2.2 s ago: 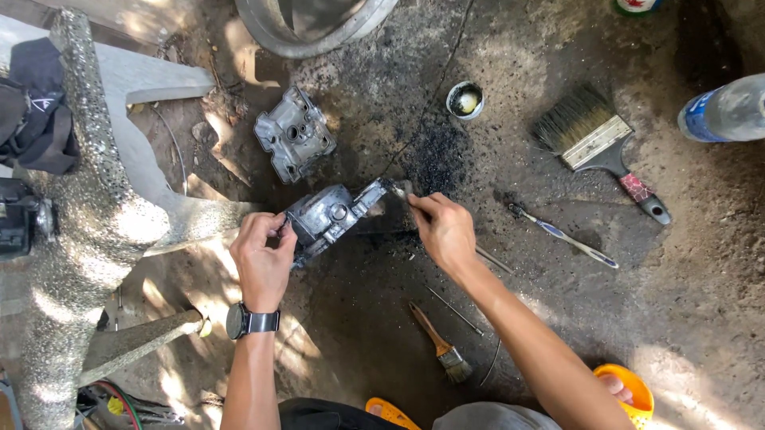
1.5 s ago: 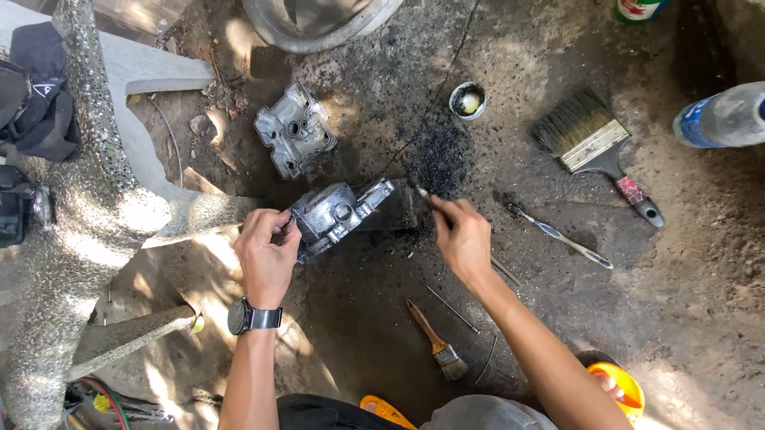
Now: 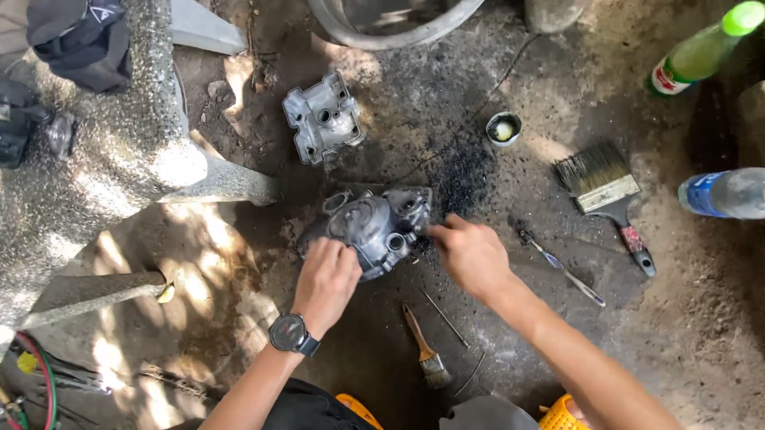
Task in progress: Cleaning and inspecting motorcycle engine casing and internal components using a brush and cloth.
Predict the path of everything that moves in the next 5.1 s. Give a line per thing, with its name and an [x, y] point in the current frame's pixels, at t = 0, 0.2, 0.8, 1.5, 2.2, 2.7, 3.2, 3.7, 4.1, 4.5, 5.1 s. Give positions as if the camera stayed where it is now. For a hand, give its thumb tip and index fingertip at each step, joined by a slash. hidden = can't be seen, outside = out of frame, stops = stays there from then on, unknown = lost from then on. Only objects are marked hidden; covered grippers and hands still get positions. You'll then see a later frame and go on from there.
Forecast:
long thin metal scraping tool: [460, 242] [482, 230] [485, 254] [503, 224] [510, 246] [477, 270] [483, 273] [476, 269] [458, 256] [495, 249] [506, 241]
left hand: [355, 266]/[350, 262] [359, 288]/[360, 281] [368, 287]/[369, 290] [367, 291]/[367, 297] [366, 283]/[366, 287] [366, 278]/[366, 277] [368, 281]/[368, 279] [368, 279]/[369, 279] [367, 279]/[369, 279] [370, 282]/[370, 284] [375, 290]/[375, 295]
right hand: [445, 233]/[438, 224] [455, 226]/[441, 220] [439, 242]/[433, 239] [453, 210]/[452, 205] [452, 229]/[451, 228] [423, 253]/[420, 244] [432, 255]/[427, 242] [423, 259]/[421, 250] [419, 258]/[425, 255] [452, 244]/[450, 234] [454, 250]/[444, 245]

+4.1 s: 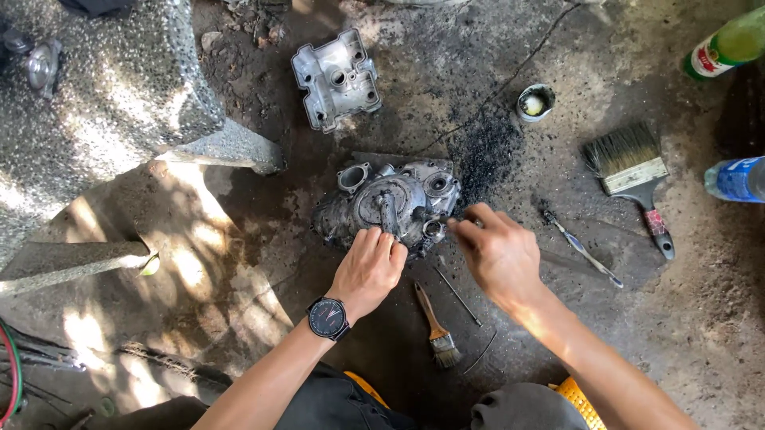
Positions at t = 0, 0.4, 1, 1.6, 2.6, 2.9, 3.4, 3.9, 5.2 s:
metal engine casing cover: [388, 207] [388, 206] [395, 208] [396, 207] [386, 206] [367, 200] [374, 175] [371, 162] [378, 145]
long thin metal scraping tool: [490, 236] [528, 231] [536, 224] [546, 267] [492, 212] [528, 198] [513, 251] [424, 188] [456, 204]
left hand: [389, 257]/[391, 257] [393, 260]/[394, 262] [396, 268]/[397, 273] [397, 266]/[398, 275] [422, 273]/[414, 271] [393, 231]/[388, 235] [355, 144]/[353, 146] [363, 114]/[367, 120] [359, 106]/[359, 103]
right hand: [449, 237]/[454, 234] [482, 224]/[480, 214] [480, 230]/[469, 225] [489, 248]/[488, 242] [442, 204]/[442, 205] [472, 198]/[471, 187] [472, 242]/[473, 223] [377, 195]/[356, 176] [391, 193]/[386, 175]

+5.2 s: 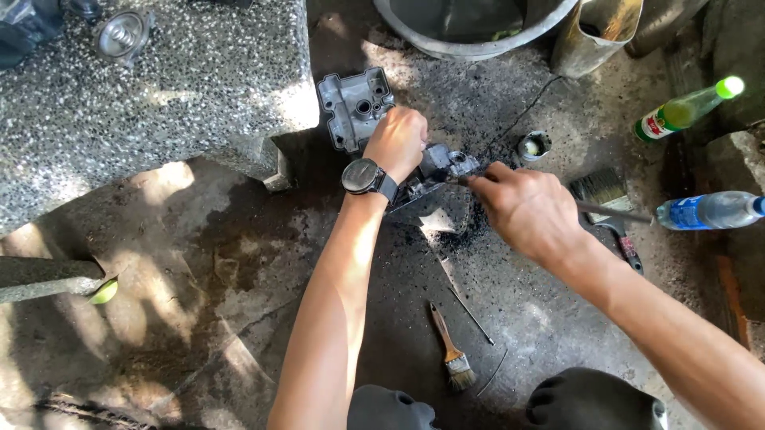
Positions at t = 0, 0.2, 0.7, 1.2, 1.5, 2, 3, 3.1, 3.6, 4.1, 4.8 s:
long thin metal scraping tool: [544, 198] [544, 199] [542, 208] [540, 213] [525, 221] [536, 226] [442, 209] [450, 206] [520, 165] [497, 175] [510, 203]
left hand: [416, 139]/[419, 135] [418, 138]/[420, 137] [422, 128]/[424, 129] [429, 134]/[429, 129] [429, 127]/[430, 128] [433, 130]/[434, 130] [443, 149]/[447, 147] [439, 144]/[445, 143] [431, 130]/[433, 126] [429, 136]/[432, 128] [423, 124]/[428, 122]
right hand: [478, 195]/[468, 182] [487, 197]/[465, 180] [494, 204]/[469, 188] [489, 201]/[477, 188] [470, 216]/[463, 200] [489, 231]/[471, 212] [417, 231]/[419, 235] [420, 229]/[421, 232] [471, 197]/[467, 186] [463, 181]/[445, 177] [479, 207]/[439, 187]

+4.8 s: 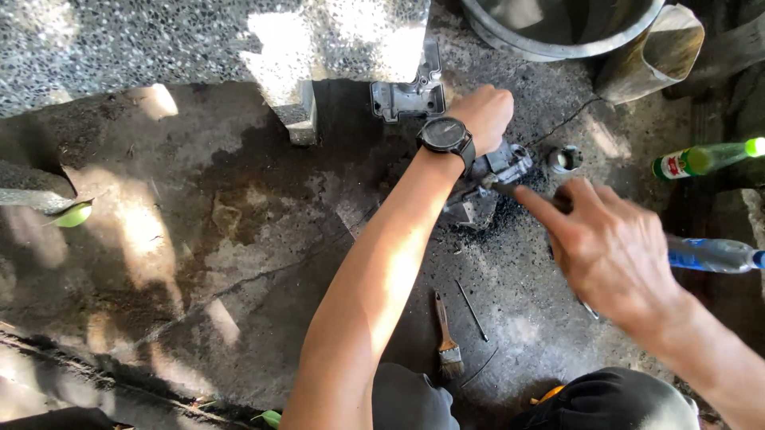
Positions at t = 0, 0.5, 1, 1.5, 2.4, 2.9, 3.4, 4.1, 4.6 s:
long thin metal scraping tool: [604, 225] [592, 239] [586, 250] [568, 281] [581, 263] [519, 262] [508, 232] [516, 261] [511, 259]
right hand: [564, 222]/[524, 191] [545, 235]/[522, 213] [540, 241]/[515, 212] [522, 268]/[498, 241] [529, 251]/[507, 219] [491, 258]/[460, 221] [467, 238]/[464, 234] [496, 253]/[465, 220] [478, 271]/[443, 241]

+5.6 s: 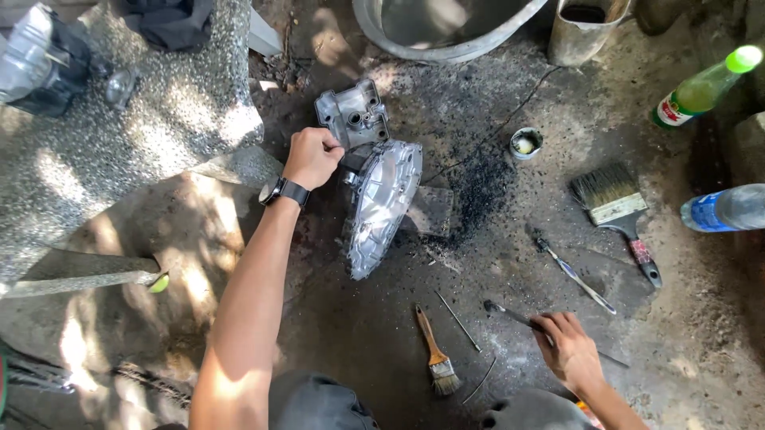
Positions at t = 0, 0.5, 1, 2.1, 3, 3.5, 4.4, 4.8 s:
metal engine casing cover: [382, 205] [384, 196] [393, 193] [381, 219] [396, 216] [394, 207] [385, 203] [398, 229]
small wooden-handled paintbrush: [436, 354] [436, 354] [436, 354] [433, 212] [488, 185] [421, 246] [418, 206] [499, 185]
left hand: [341, 149]/[337, 147] [357, 141]/[354, 138] [370, 152]/[365, 152] [365, 212]/[363, 210] [367, 207]/[364, 207] [364, 192]/[362, 190] [366, 194]/[367, 191] [382, 254]/[377, 253]
right hand: [534, 334]/[532, 321] [539, 342]/[538, 325] [507, 323]/[507, 312] [445, 204]/[441, 197] [471, 191]/[463, 184] [430, 244]/[427, 231] [428, 192]/[424, 189] [487, 191]/[480, 184]

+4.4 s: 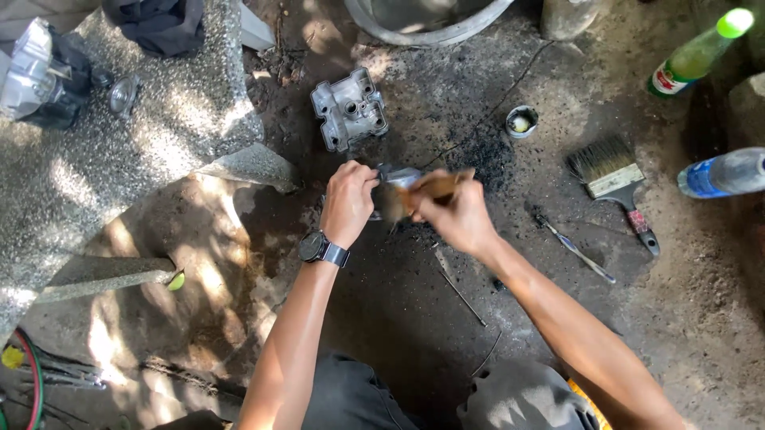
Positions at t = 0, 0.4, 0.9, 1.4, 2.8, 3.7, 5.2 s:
metal engine casing cover: [390, 189] [404, 214] [404, 230] [398, 226] [398, 224] [406, 222] [389, 221]
small wooden-handled paintbrush: [421, 193] [500, 165] [468, 173] [488, 188] [406, 173] [460, 153] [348, 247]
left hand: [371, 181]/[372, 178] [390, 239]/[385, 238] [398, 281]/[392, 279] [408, 283]/[401, 285] [427, 276]/[419, 279] [433, 275]/[426, 278] [429, 270]/[419, 273]
right hand: [431, 176]/[427, 174] [492, 169]/[485, 163] [460, 173]/[458, 181] [480, 190]/[473, 188] [399, 180]/[400, 173] [452, 155]/[449, 149] [348, 248]/[349, 247]

